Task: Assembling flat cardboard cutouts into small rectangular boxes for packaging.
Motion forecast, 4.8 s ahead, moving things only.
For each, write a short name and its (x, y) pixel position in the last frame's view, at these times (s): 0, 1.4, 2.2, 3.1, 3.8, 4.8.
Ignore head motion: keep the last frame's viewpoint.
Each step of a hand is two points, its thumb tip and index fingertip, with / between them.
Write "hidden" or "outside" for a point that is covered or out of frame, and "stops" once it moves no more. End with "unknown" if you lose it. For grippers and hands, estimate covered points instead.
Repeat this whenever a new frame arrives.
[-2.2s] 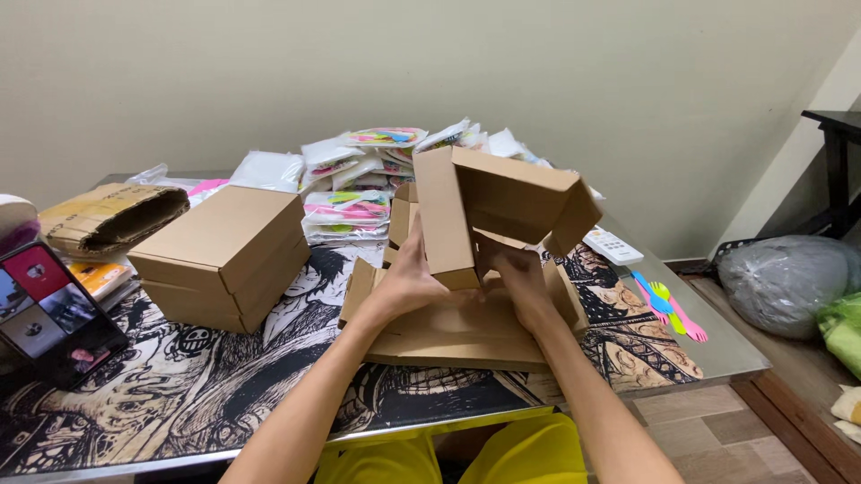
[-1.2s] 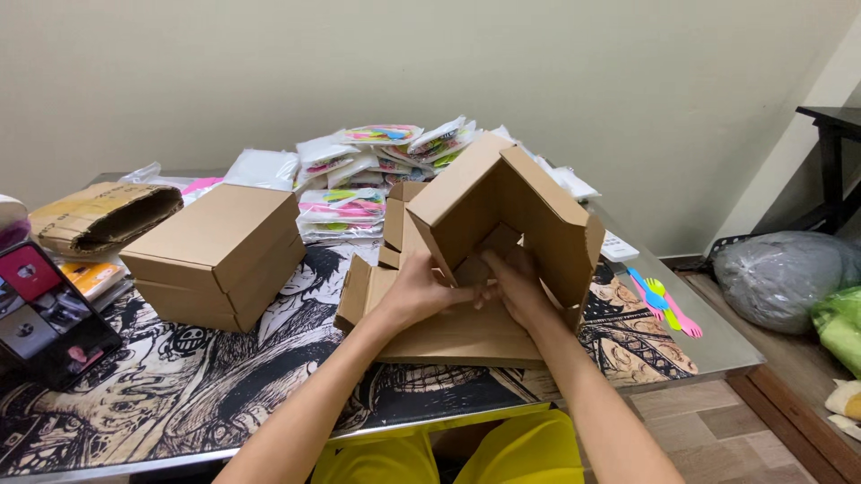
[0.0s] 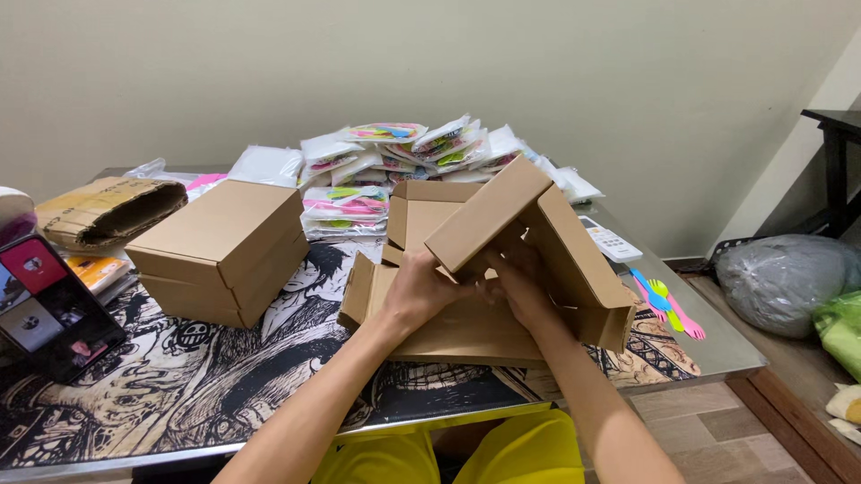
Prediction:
brown cardboard mailer box: (527, 249) (492, 210) (480, 192) (485, 210) (483, 209) (470, 239)
left hand: (477, 286)/(463, 267) (473, 278)/(461, 265) (472, 280)/(457, 259) (439, 217)/(394, 177) (443, 224)/(418, 198) (440, 234)/(412, 221)
right hand: (474, 247)/(476, 251) (511, 223)/(492, 239) (501, 226)/(490, 238) (535, 225)/(521, 245) (561, 221)/(540, 209) (543, 220)/(526, 228)

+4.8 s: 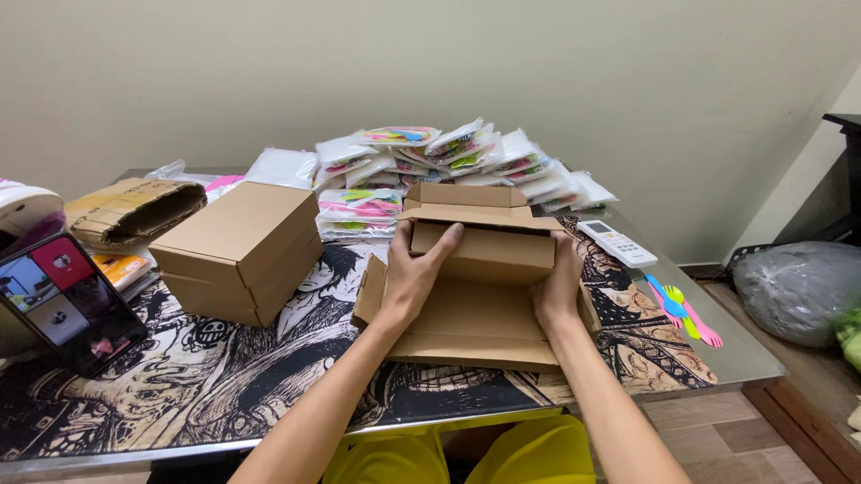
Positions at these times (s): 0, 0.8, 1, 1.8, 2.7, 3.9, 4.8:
left hand: (453, 237)/(424, 223) (449, 216)/(411, 185) (456, 222)/(417, 180) (451, 218)/(414, 191) (451, 223)/(415, 191) (450, 221)/(423, 196) (428, 211)/(425, 203)
right hand: (555, 224)/(538, 231) (566, 229)/(560, 208) (557, 228)/(560, 204) (527, 227)/(547, 212) (526, 228)/(552, 207) (553, 224)/(556, 193) (547, 222)/(548, 212)

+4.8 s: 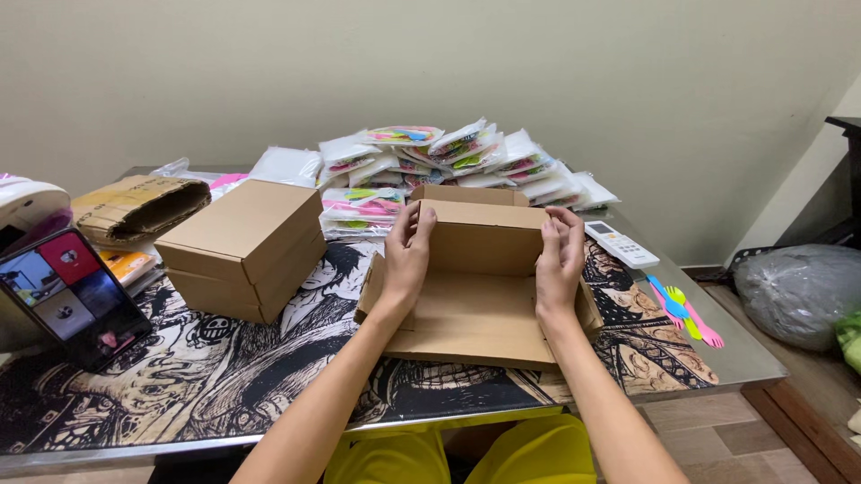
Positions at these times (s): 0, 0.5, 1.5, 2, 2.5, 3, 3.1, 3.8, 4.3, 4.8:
brown cardboard mailer box: (483, 238) (484, 239) (260, 155) (236, 203) stops
flat cardboard box cutout: (478, 298) (478, 298) (478, 298) (478, 298) (478, 298) (478, 298) (478, 298) (478, 298) (478, 298) (473, 278)
left hand: (431, 210)/(428, 202) (426, 209)/(439, 219) (295, 189)/(272, 154) (261, 258)/(216, 190) (255, 258)/(197, 206) (252, 252)/(194, 210) (252, 250)/(196, 208) (249, 252)/(182, 202) (281, 243)/(230, 200) (476, 234)/(456, 210)
right hand: (549, 222)/(551, 212) (563, 223)/(550, 213) (571, 223)/(512, 230) (557, 223)/(502, 247) (554, 224)/(500, 250) (549, 225)/(498, 254) (548, 226)/(498, 255) (540, 228)/(493, 256) (509, 231)/(481, 256) (475, 230)/(480, 233)

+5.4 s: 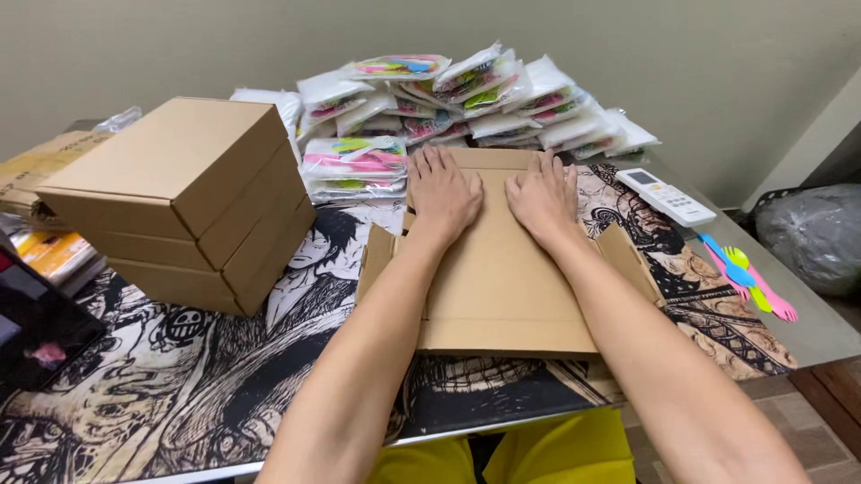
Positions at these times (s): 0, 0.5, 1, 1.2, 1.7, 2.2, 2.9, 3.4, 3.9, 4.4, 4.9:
flat cardboard box cutout: (495, 249) (493, 248) (493, 249) (492, 248) (491, 250) (488, 249) (491, 250) (492, 251) (495, 251) (494, 252) (499, 198)
left hand: (476, 174)/(439, 148) (482, 180)/(441, 156) (473, 178)/(429, 148) (473, 180)/(435, 146) (467, 176)/(429, 146) (436, 181)/(412, 137) (454, 182)/(445, 137) (455, 180)/(431, 153) (449, 177)/(407, 147) (441, 183)/(447, 142) (431, 110)/(407, 82)
right hand: (513, 178)/(535, 158) (513, 179)/(539, 158) (516, 182)/(555, 156) (518, 183)/(547, 152) (512, 188)/(534, 151) (523, 187)/(544, 168) (525, 184)/(557, 156) (526, 187)/(552, 158) (537, 189)/(569, 167) (543, 186)/(541, 161) (587, 110)/(609, 89)

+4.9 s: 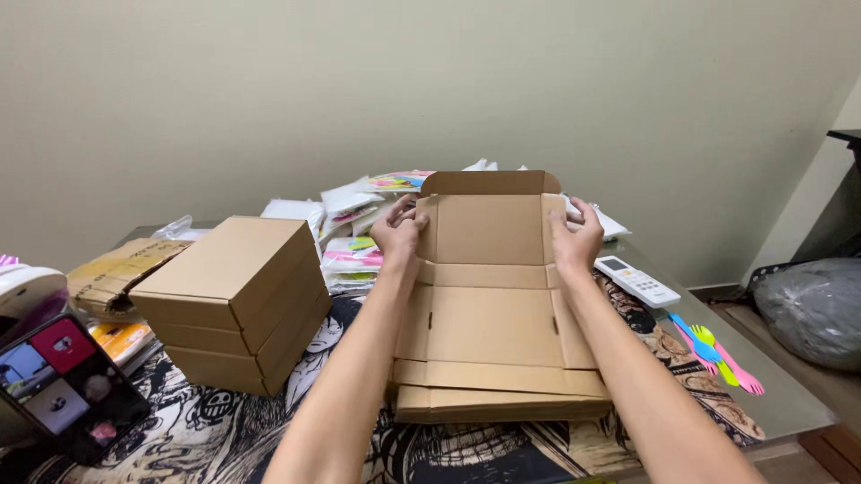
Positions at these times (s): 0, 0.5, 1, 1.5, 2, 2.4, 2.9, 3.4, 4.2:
flat cardboard box cutout: (490, 285) (482, 299) (478, 310) stops
left hand: (430, 216)/(411, 195) (447, 248)/(419, 225) (457, 313)/(415, 278) (471, 323)/(456, 293) (512, 335)/(495, 302) (519, 340)/(505, 310) (571, 370)/(559, 327) (575, 377)/(540, 317) (542, 370)/(551, 328)
right hand: (555, 214)/(571, 198) (545, 296)/(568, 244) (534, 314)/(531, 262) (525, 309)/(522, 284) (549, 313)/(559, 289) (589, 341)/(594, 302) (573, 356)/(573, 332) (577, 330)/(576, 328) (530, 366)/(518, 350)

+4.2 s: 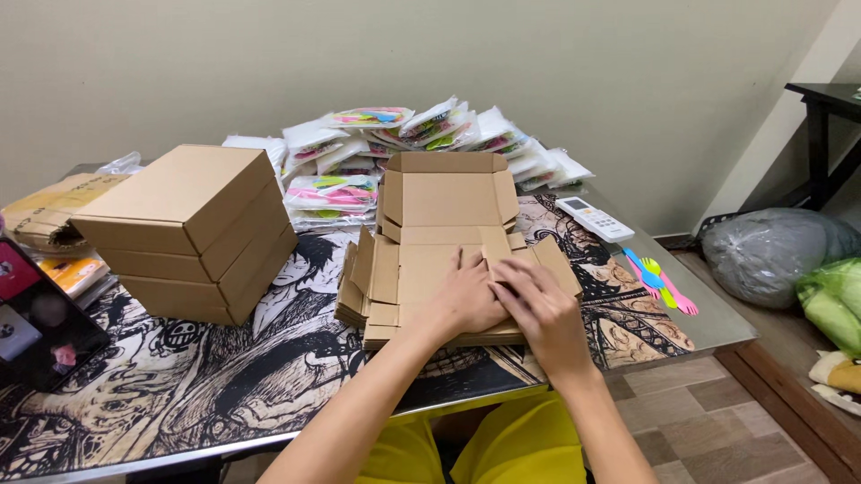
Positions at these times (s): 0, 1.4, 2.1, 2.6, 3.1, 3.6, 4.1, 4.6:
left hand: (507, 299)/(518, 261) (421, 283)/(422, 271) (360, 283)/(366, 256) (372, 293)/(370, 277) (366, 290)/(362, 265) (363, 291)/(355, 264) (365, 289)/(364, 267) (436, 312)/(407, 278)
right hand: (496, 291)/(485, 276) (417, 293)/(421, 289) (415, 297)/(414, 292) (375, 336)/(393, 314) (404, 307)/(401, 294) (492, 324)/(490, 307) (538, 309)/(531, 310) (546, 308)/(534, 299)

